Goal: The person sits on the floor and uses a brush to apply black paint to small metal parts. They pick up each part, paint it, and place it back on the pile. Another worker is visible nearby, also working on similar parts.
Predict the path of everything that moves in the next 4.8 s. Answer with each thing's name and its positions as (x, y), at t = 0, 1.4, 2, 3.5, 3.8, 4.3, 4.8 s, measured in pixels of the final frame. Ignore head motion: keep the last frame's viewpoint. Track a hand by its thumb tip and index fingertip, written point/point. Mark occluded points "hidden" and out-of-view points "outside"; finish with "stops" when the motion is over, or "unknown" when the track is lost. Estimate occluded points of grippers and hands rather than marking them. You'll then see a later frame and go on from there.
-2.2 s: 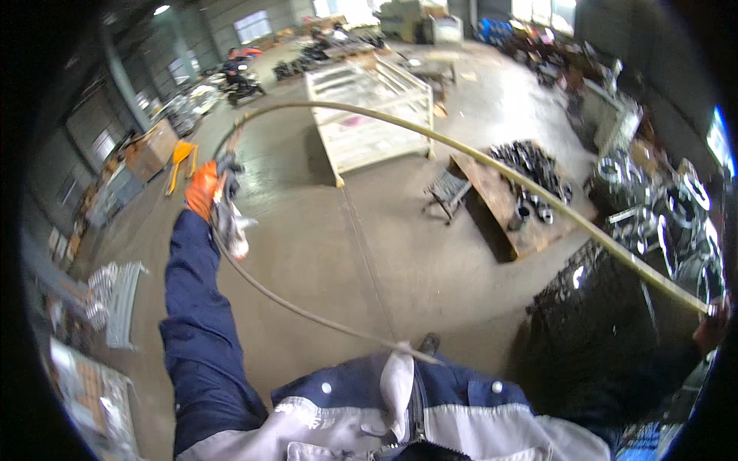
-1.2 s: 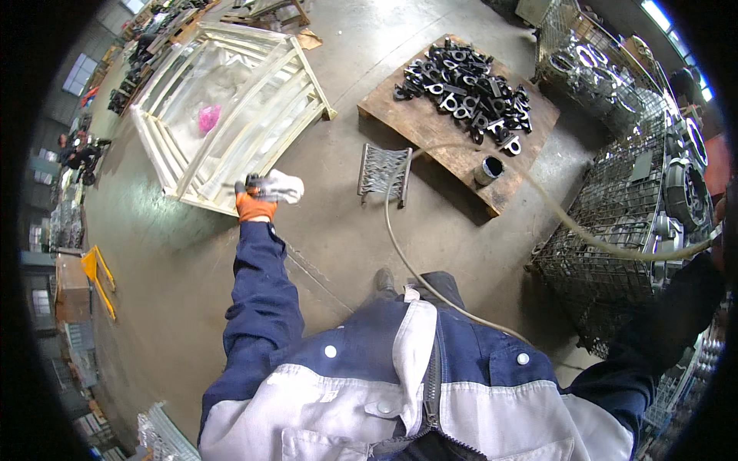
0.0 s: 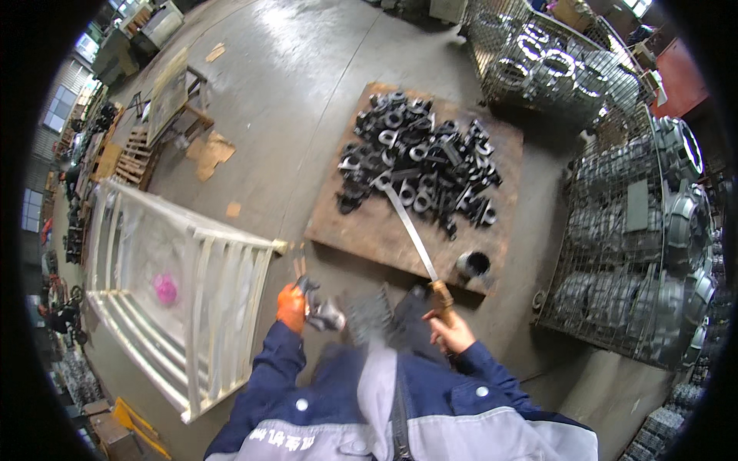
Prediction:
air blow gun with hose: (441, 296) (409, 227) (413, 235) (399, 227) (397, 221) (416, 229) (396, 222)
pair of thin paintbrushes: (300, 267) (379, 236) stops
dirty white cloth glove: (326, 315) (342, 247) (355, 306) (398, 281) (387, 266) (408, 259) (408, 259)
left hand: (300, 282)/(310, 287) (345, 230)/(343, 236) (387, 302)/(385, 302) (396, 281)/(395, 278) (381, 254)/(386, 244) (403, 229)/(390, 226) (336, 200)/(330, 188)
right hand: (433, 323)/(431, 316) (411, 230)/(409, 239) (412, 241)/(415, 245) (405, 232)/(409, 243) (402, 227)/(408, 238) (418, 232)/(423, 246) (399, 224)/(410, 238)

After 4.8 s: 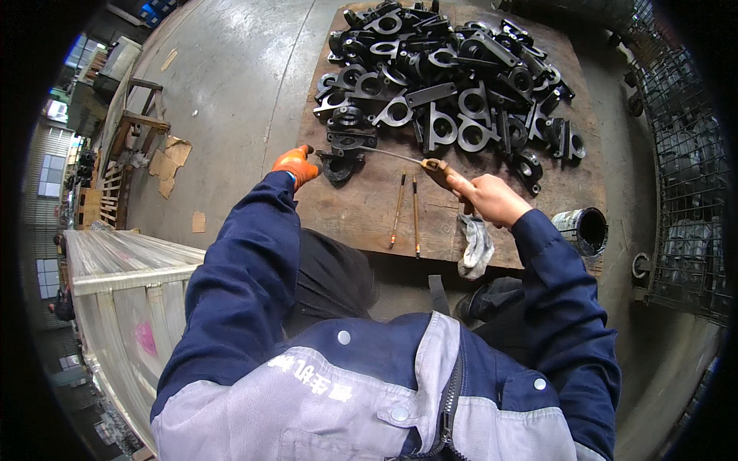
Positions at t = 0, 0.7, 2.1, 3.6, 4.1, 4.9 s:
air blow gun with hose: (439, 173) (473, 154) (451, 154) (401, 176) (426, 169) (451, 172)
black metal bearing housing: (351, 138) (356, 142) (329, 133) (315, 194) (371, 197) (374, 194)
left hand: (316, 166)/(305, 149) (346, 159)/(342, 148) (315, 118)/(328, 124) (330, 174)/(321, 189) (372, 194)/(361, 203) (337, 191)/(332, 176)
right hand: (448, 174)/(474, 203) (487, 162)/(487, 192) (463, 166)/(483, 190) (408, 183)/(430, 199) (435, 178)/(462, 206) (463, 177)/(479, 201)

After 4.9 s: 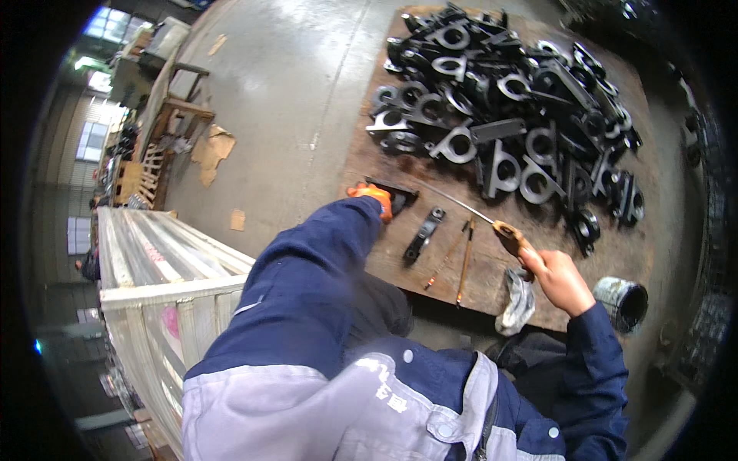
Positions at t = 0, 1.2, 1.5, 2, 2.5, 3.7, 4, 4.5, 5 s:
air blow gun with hose: (510, 239) (479, 246) (471, 255) (512, 215) (605, 243) (656, 228) (644, 145) (496, 72) (445, 75)
black metal bearing housing: (392, 196) (378, 200) (373, 210) stops
left hand: (385, 220)/(381, 201) (379, 177)/(385, 196) (360, 189)/(361, 208) (360, 134)/(353, 138) (422, 154)/(424, 147) (444, 149)/(446, 147) (462, 157)/(467, 154) (466, 160)/(465, 154) (450, 144)/(463, 147)
right hand: (521, 251)/(531, 273) (489, 258)/(507, 283) (480, 268)/(503, 290) (521, 230)/(532, 259) (608, 252)/(612, 283) (658, 226)/(653, 259) (643, 139)/(649, 166) (490, 84)/(503, 87) (447, 85)/(457, 88)

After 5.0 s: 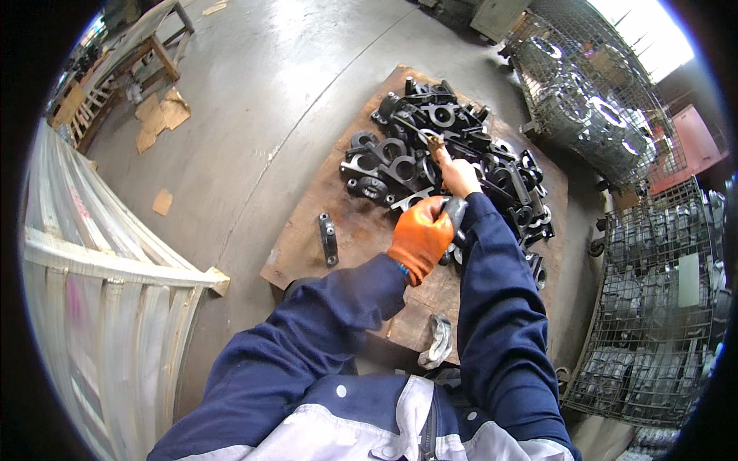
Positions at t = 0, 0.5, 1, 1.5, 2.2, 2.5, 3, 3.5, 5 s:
air blow gun with hose: (437, 149) (431, 182) (431, 190) (461, 210) (483, 257) (486, 256) (507, 279) (508, 294) (557, 229)
left hand: (455, 211)/(459, 215) (452, 188)/(471, 194) (446, 183)/(471, 189) (495, 226)/(513, 243) (501, 316)/(499, 330) (463, 330)/(456, 317) (444, 343)/(433, 332) (436, 349)/(429, 338) (449, 329)/(443, 317)
right hand: (437, 158)/(439, 161) (452, 187)/(444, 199) (453, 201)/(450, 208) (475, 229)/(480, 243) (482, 265)/(493, 278) (488, 262)/(498, 282) (512, 288)/(515, 309) (513, 300)/(513, 321) (559, 235)/(558, 248)

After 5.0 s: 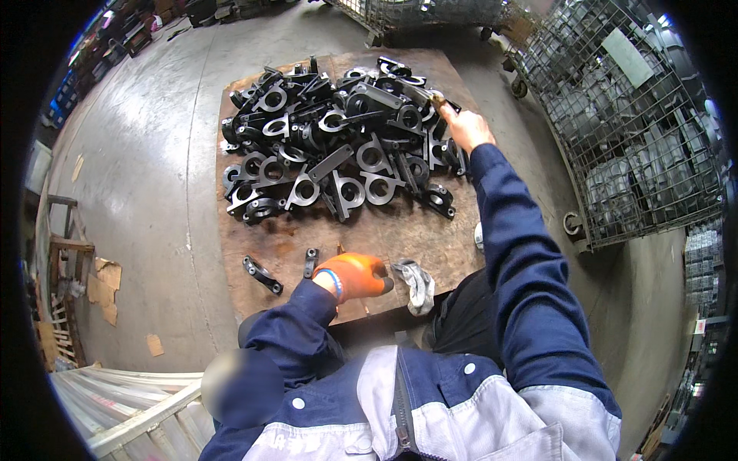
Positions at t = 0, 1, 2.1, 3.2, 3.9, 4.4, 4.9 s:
air blow gun with hose: (441, 105) (443, 113) (305, 160) (504, 173) (490, 133) outside (262, 120)
left hand: (387, 282)/(382, 271) (404, 286)/(396, 277) (407, 275)/(397, 265) (406, 314)/(398, 300) stops
right hand: (445, 109)/(459, 120) (446, 108)/(478, 137) (307, 163)/(345, 165) (505, 168)/(536, 188) (496, 132)/(526, 149) outside (265, 123)/(287, 116)

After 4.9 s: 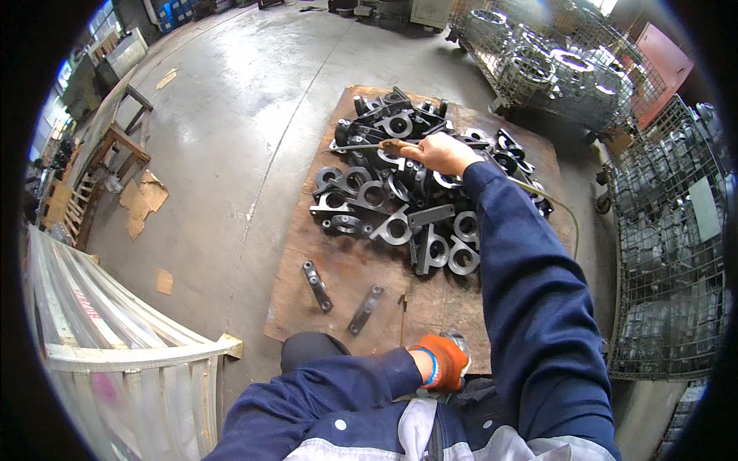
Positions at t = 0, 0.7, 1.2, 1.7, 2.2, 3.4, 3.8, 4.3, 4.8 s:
air blow gun with hose: (397, 148) (487, 125) (466, 156) (446, 156) (488, 155) (451, 169) (547, 193) (529, 272) (527, 290)
left hand: (453, 381)/(448, 371) (454, 363)/(449, 353) (455, 373)/(452, 363) (456, 381)/(450, 371) (459, 357)/(448, 349) (456, 359)/(448, 349) (459, 352)/(444, 342) (422, 322)/(412, 311) (424, 279)/(404, 272)
right hand: (402, 153)/(420, 155) (484, 126)/(501, 138) (468, 155)/(488, 176) (444, 162)/(468, 170) (488, 156)/(515, 177) (456, 176)/(481, 185) (548, 198)/(569, 219) (533, 280)/(550, 287) (534, 302)/(546, 310)

